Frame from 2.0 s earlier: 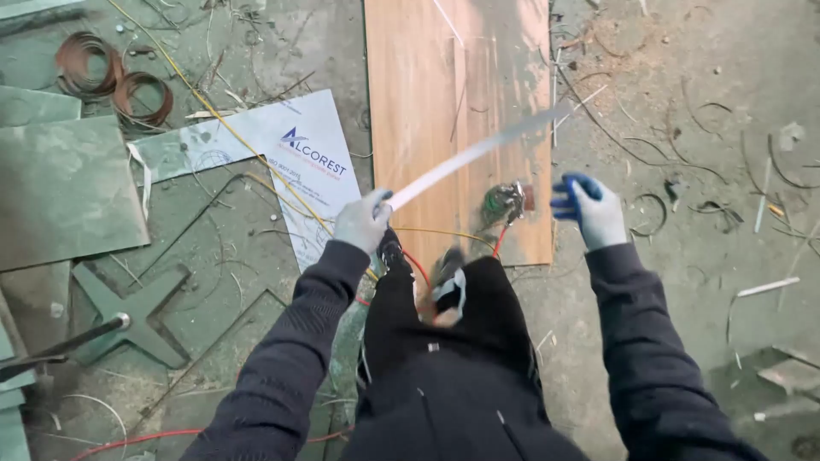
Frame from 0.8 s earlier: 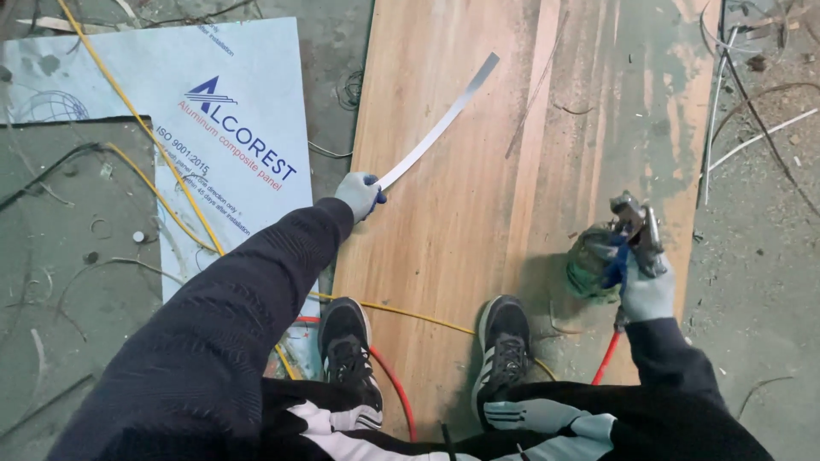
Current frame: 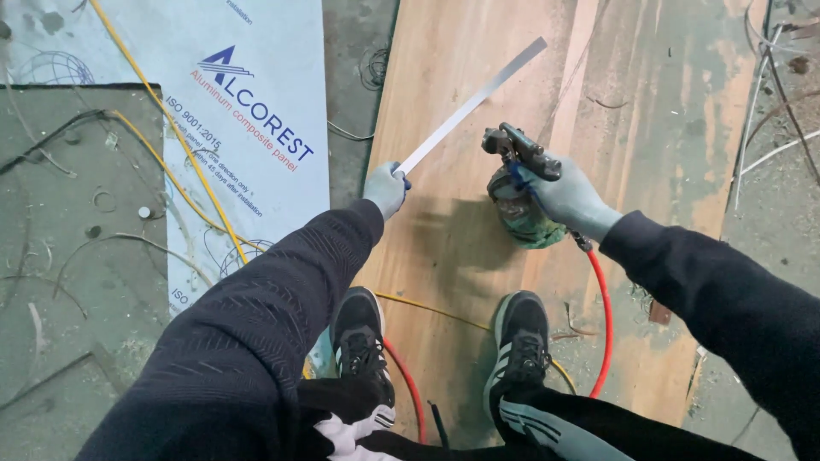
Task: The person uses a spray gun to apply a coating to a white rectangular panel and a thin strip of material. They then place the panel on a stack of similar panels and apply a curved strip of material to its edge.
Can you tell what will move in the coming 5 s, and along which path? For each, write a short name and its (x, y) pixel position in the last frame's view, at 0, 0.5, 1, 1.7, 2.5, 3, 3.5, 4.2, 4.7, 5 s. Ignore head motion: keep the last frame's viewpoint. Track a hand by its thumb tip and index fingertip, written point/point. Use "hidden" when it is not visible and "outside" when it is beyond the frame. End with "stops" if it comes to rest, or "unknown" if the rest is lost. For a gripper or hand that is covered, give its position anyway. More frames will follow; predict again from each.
thin white edge banding strip: (468, 108) (462, 112) (464, 108) (464, 110) (460, 116) (457, 116) stops
spray gun with green cup and red hose: (523, 183) (508, 198) (509, 207) (505, 209) (488, 228) (479, 236) (476, 237) (482, 230) (483, 230) (505, 212)
left hand: (401, 173)/(402, 169) (396, 177)/(395, 171) (400, 182)/(397, 175) (403, 192)/(397, 184) (390, 210)/(386, 199) (380, 209)/(379, 195) stops
right hand: (507, 170)/(514, 169) (495, 193)/(499, 184) (494, 201)/(499, 190) (480, 197)/(486, 190) (469, 225)/(472, 210) (467, 234)/(468, 222) (463, 236)/(464, 223) (471, 227)/(473, 215) (470, 231)/(474, 215) (492, 205)/(496, 197)

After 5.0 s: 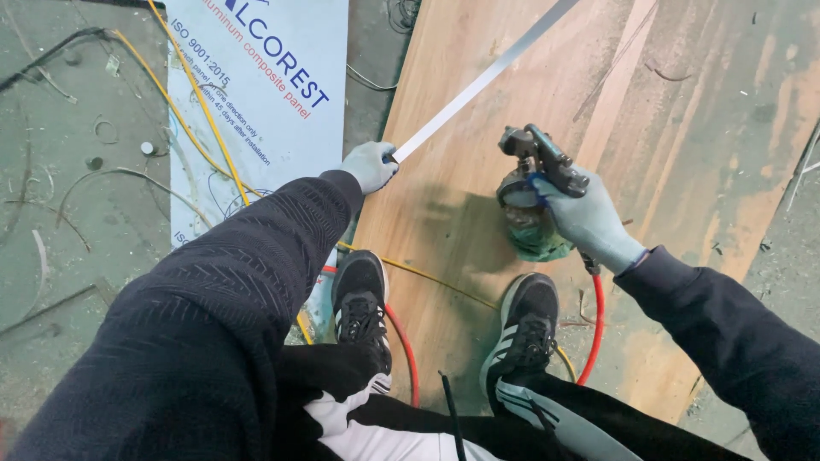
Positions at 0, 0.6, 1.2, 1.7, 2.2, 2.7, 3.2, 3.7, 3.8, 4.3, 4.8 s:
thin white edge banding strip: (488, 74) (487, 75) (489, 74) (490, 76) (488, 75) (491, 71) (495, 69) (494, 69) (497, 66) (501, 63) (504, 62)
spray gun with green cup and red hose: (536, 190) (537, 193) (526, 204) (539, 172) (558, 143) (562, 145) (553, 157) (591, 133) (577, 143) (624, 105) (623, 106)
left hand: (397, 168)/(397, 153) (398, 164)/(397, 155) (401, 165)/(396, 157) (402, 159)/(397, 155) (402, 162)/(399, 162) (403, 155)/(397, 160) (400, 154)/(396, 158) (400, 153)/(396, 155) stops
right hand: (523, 180)/(528, 172) (518, 183)/(526, 181) (509, 196)/(517, 194) (525, 151)/(529, 159) (539, 112)/(545, 124) (544, 124)/(549, 134) (541, 133)/(543, 144) (592, 98)/(593, 113) (570, 120)/(575, 128) (636, 77)/(630, 79) (634, 77)/(630, 83)

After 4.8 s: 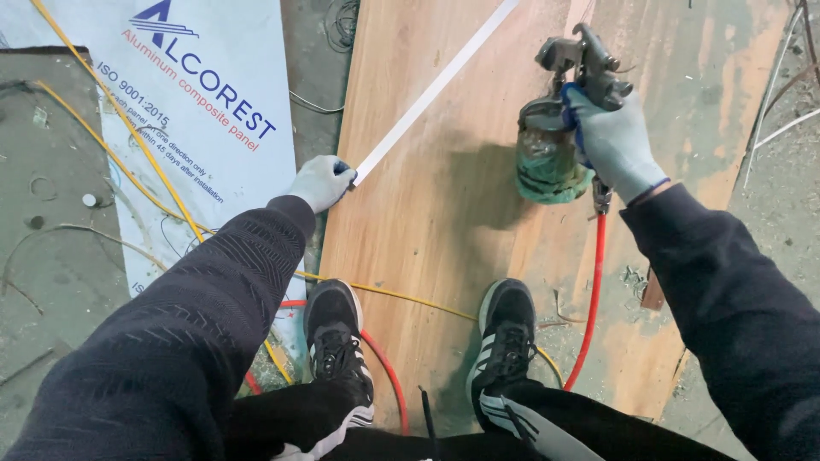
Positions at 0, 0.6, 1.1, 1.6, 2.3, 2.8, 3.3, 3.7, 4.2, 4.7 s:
thin white edge banding strip: (436, 87) (438, 86) (441, 82) (442, 79) (442, 79) (428, 93) (424, 100) stops
spray gun with green cup and red hose: (564, 114) (552, 120) (559, 98) (572, 74) (592, 75) (482, 186) (463, 211) (445, 233) (525, 166) (500, 191)
left hand: (353, 172)/(350, 184) (352, 169)/(348, 185) (350, 168)/(350, 182) (350, 167)/(351, 182) (351, 167)/(350, 181) (347, 180)/(350, 180) (339, 186)/(339, 183) stops
right hand: (571, 85)/(567, 91) (554, 92)/(547, 92) (562, 66)/(556, 65) (577, 34)/(577, 37) (603, 32)/(599, 36) (465, 172)/(466, 173) (434, 203)/(441, 197) (428, 229)/(432, 217) (524, 140)/(525, 149) (480, 178)/(487, 181)

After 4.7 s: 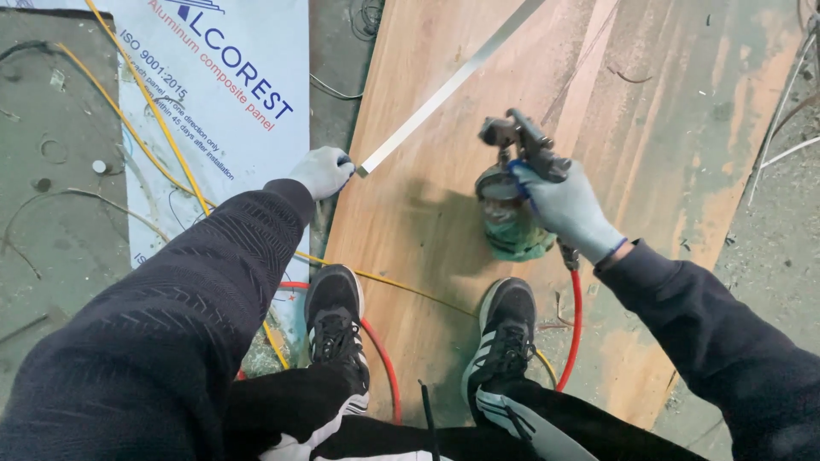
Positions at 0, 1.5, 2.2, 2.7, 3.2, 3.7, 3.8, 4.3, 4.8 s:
thin white edge banding strip: (451, 86) (457, 77) (454, 77) (414, 119) stops
spray gun with green cup and red hose: (516, 183) (667, 230) (676, 231) (644, 226) stops
left hand: (351, 167)/(350, 174) (380, 185)/(349, 161) (375, 179)/(345, 153) (367, 258)/(347, 219) unknown
right hand: (499, 167)/(505, 171) (693, 246)/(692, 233) (676, 273)/(733, 260) outside unknown

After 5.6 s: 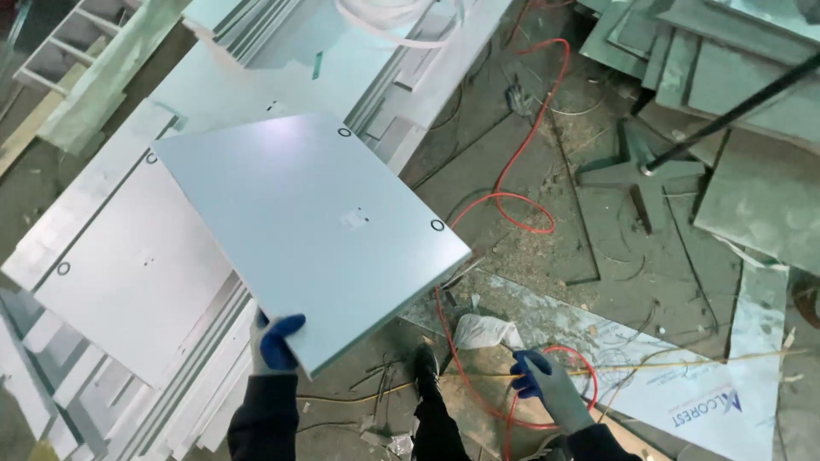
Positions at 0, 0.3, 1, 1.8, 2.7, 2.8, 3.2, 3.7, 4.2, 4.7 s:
white rectangular panel with two black rings: (307, 230) (600, 327) outside outside outside outside outside outside outside outside
left hand: (300, 322)/(286, 290) (455, 384)/(444, 340) outside outside outside outside outside outside outside outside
right hand: (523, 353)/(511, 354) (641, 449)/(587, 406) outside outside outside outside outside outside outside outside

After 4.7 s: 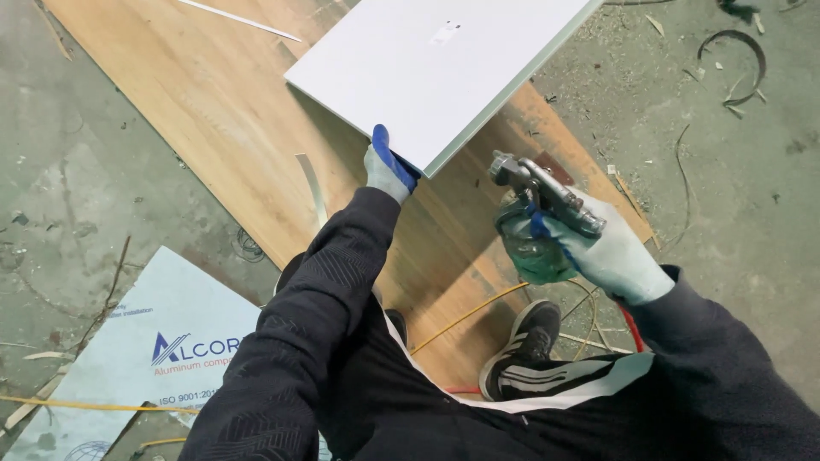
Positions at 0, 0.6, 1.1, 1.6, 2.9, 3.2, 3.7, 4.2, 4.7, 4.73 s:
spray gun with green cup and red hose: (538, 214) (522, 211) (518, 209) (516, 213) (502, 211) (500, 211) (495, 211) (500, 192) (537, 191) (541, 188)
right hand: (527, 220)/(528, 194) (522, 219)/(519, 198) (516, 227)/(518, 207) (515, 224)/(517, 205) (504, 213)/(502, 198) (500, 213)/(498, 198) (496, 210)/(494, 195) (498, 203)/(472, 164) (540, 194)/(534, 179) (543, 191)/(539, 182)

